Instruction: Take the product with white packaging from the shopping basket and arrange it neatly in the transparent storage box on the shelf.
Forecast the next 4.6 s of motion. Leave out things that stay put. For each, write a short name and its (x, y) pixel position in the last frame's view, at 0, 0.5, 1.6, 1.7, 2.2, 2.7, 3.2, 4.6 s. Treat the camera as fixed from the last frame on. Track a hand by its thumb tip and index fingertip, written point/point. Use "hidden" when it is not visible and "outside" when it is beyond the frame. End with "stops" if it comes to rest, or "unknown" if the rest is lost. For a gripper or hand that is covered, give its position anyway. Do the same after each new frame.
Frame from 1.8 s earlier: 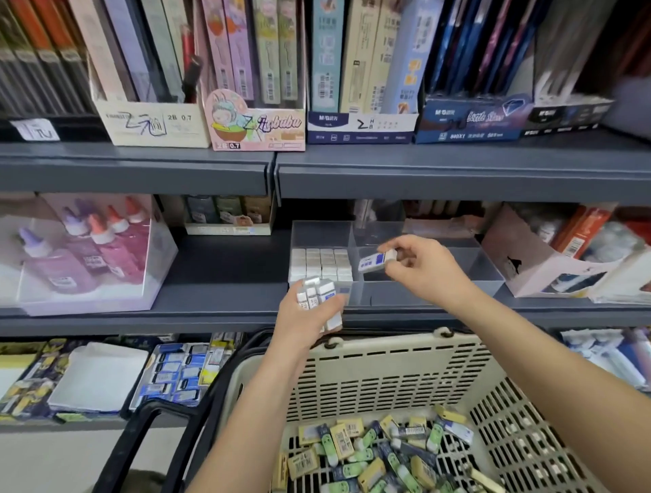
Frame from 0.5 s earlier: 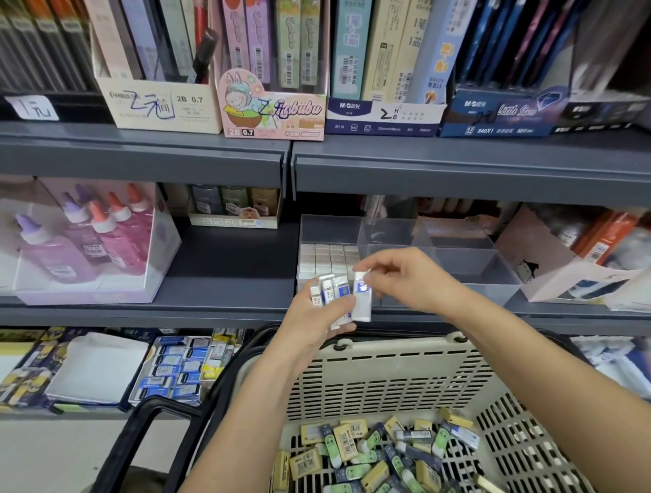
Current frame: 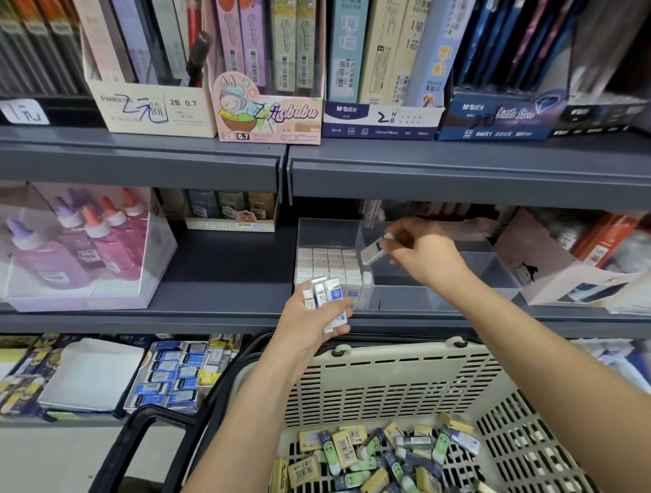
bunch of white erasers: (325, 298) (326, 297) (318, 297) (318, 295) (322, 297) (311, 292) (249, 282) hidden
white eraser with blue label: hidden hidden (358, 285) (369, 253) (369, 250) hidden hidden hidden
white eraser with blue label: hidden hidden hidden hidden hidden (331, 286) (329, 247) (304, 249)
left hand: (346, 302)/(335, 283) (347, 300)/(336, 285) (347, 298)/(344, 288) (340, 298)/(341, 287) (347, 303)/(340, 290) (334, 293)/(333, 283) (276, 269)/(274, 265) (289, 276)/(284, 273)
right hand: (384, 239)/(384, 238) (380, 248)/(376, 240) (367, 277)/(364, 265) (376, 250)/(382, 243) (369, 246)/(372, 240) (344, 253)/(340, 261) (339, 230)/(336, 227) (301, 229)/(295, 236)

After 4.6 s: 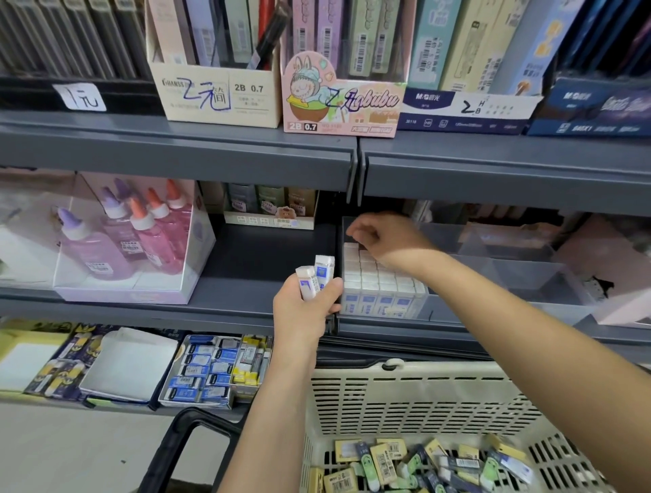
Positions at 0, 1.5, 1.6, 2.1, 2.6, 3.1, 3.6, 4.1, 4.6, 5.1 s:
white eraser with blue label: (308, 284) (328, 268) (334, 269) (366, 219) (351, 239) stops
left hand: (336, 279)/(331, 276) (328, 273)/(326, 259) (336, 275)/(334, 261) (356, 289)/(339, 263) (356, 289)/(345, 269) (356, 297)/(344, 280) outside (501, 488)/(533, 458) (486, 468)/(497, 459) outside
right hand: (349, 229)/(341, 237) (347, 221)/(336, 233) (337, 231)/(339, 245) (378, 202)/(373, 212) (356, 229)/(348, 231) (446, 290)/(438, 266) outside outside/(587, 490) outside outside

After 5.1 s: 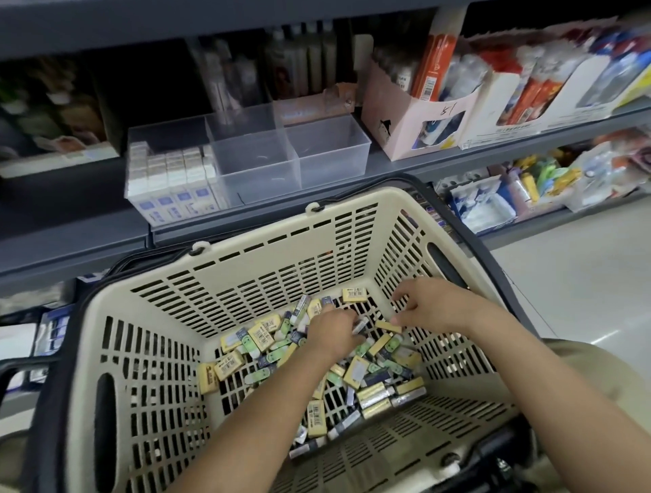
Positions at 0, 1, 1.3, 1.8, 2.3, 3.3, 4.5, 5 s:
bunch of white erasers: hidden (313, 355) (312, 360) (313, 378) (321, 384) (318, 362) (248, 317) (246, 323)
left hand: (364, 337)/(352, 326) (330, 353)/(326, 343) (325, 352)/(325, 347) (331, 382)/(332, 373) (329, 386)/(329, 375) (330, 365)/(326, 343) (258, 320)/(251, 307) (266, 317)/(257, 313)
right hand: (387, 318)/(388, 295) (400, 393)/(391, 393) (393, 403)/(373, 387) (362, 390)/(354, 392) (373, 377)/(367, 376) (342, 352)/(334, 350) (341, 371)/(330, 391) (316, 338)/(323, 304)

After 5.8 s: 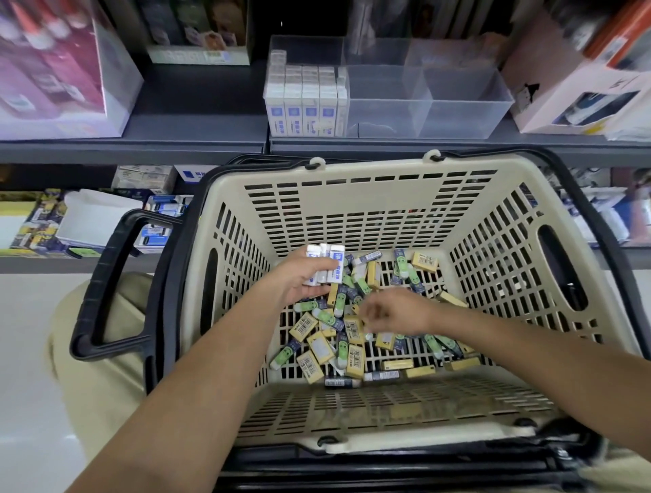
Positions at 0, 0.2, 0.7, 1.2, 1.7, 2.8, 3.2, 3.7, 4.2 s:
bunch of white erasers: (325, 263) (327, 262) (325, 263) (318, 257) (332, 265) (300, 108) (263, 87) (243, 95) (245, 89)
white eraser with blue label: hidden hidden (335, 360) (347, 318) (360, 272) (352, 111) (331, 48) (283, 37) hidden
left hand: (341, 266)/(332, 257) (342, 264)/(333, 256) (340, 266)/(331, 257) (332, 259)/(320, 250) (355, 259)/(349, 255) (329, 112)/(312, 96) (284, 87)/(263, 70) (259, 88)/(237, 77) (259, 94)/(245, 69)
right hand: (360, 328)/(354, 314) (361, 357)/(337, 343) (346, 354)/(342, 339) (333, 359)/(342, 347) (367, 269)/(356, 264) (354, 125)/(355, 106) (338, 69)/(332, 45) (283, 27)/(288, 36) (272, 19)/(271, 31)

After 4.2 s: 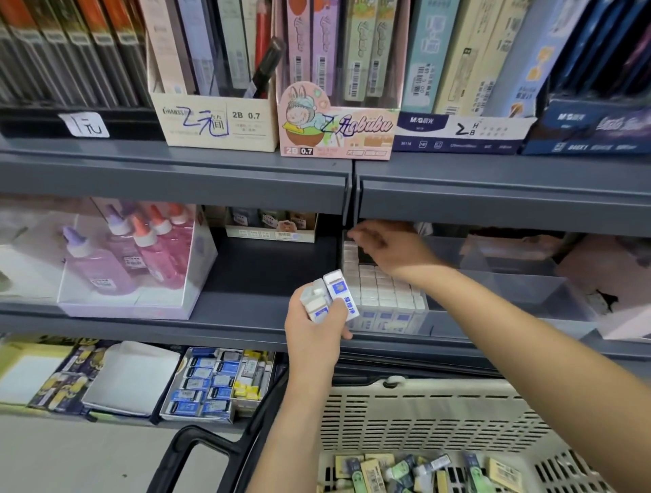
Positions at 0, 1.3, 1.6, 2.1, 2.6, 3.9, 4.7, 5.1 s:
bunch of white erasers: (325, 299) (313, 297) (312, 305) (314, 306) (306, 301) (324, 298) hidden hidden
white eraser with blue label: hidden (333, 293) (347, 282) (350, 273) (377, 218) hidden hidden hidden
white eraser with blue label: hidden hidden hidden hidden hidden (332, 293) (345, 279) (374, 238)
left hand: (337, 302)/(329, 283) (336, 286)/(336, 290) (328, 286)/(326, 285) (337, 285)/(336, 283) (328, 292)/(327, 289) (336, 293)/(341, 285) (342, 285)/(343, 283) (317, 294)/(324, 279)
right hand: (353, 233)/(347, 235) (332, 256)/(330, 260) (346, 259)/(346, 260) (361, 259)/(352, 251) (394, 216)/(394, 224) (331, 264)/(328, 267) (352, 258)/(344, 257) (381, 227)/(375, 233)

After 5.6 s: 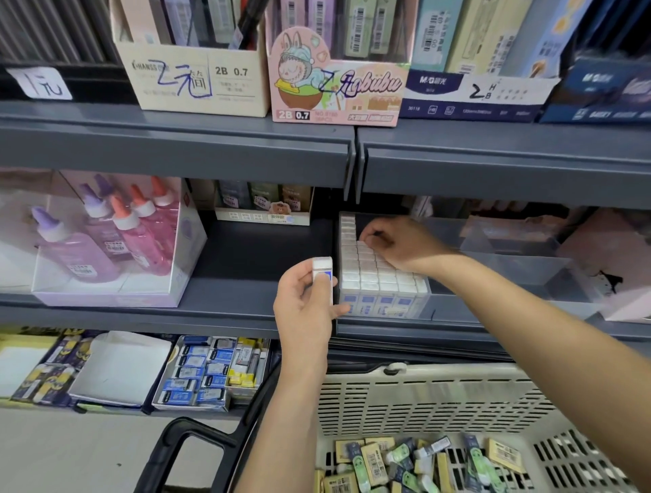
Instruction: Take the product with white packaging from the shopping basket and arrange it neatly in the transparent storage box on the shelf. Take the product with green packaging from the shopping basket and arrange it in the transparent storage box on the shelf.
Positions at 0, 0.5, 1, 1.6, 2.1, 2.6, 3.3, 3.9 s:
white eraser with blue label: (322, 276) (338, 262) (373, 218) (364, 240) stops
white eraser with blue label: hidden hidden hidden hidden hidden (440, 450) (440, 450) (429, 459)
left hand: (322, 272)/(320, 259) (324, 264)/(342, 258) (344, 277)/(331, 255) (344, 277)/(352, 266) (343, 276)/(349, 267) (356, 302)/(360, 291) (387, 413)/(377, 398) (389, 445)/(389, 427)
right hand: (365, 237)/(356, 241) (345, 241)/(340, 239) (384, 203)/(379, 209) (366, 231)/(357, 235) (363, 236)/(363, 241) (456, 302)/(453, 286) outside (455, 488)/(437, 453)

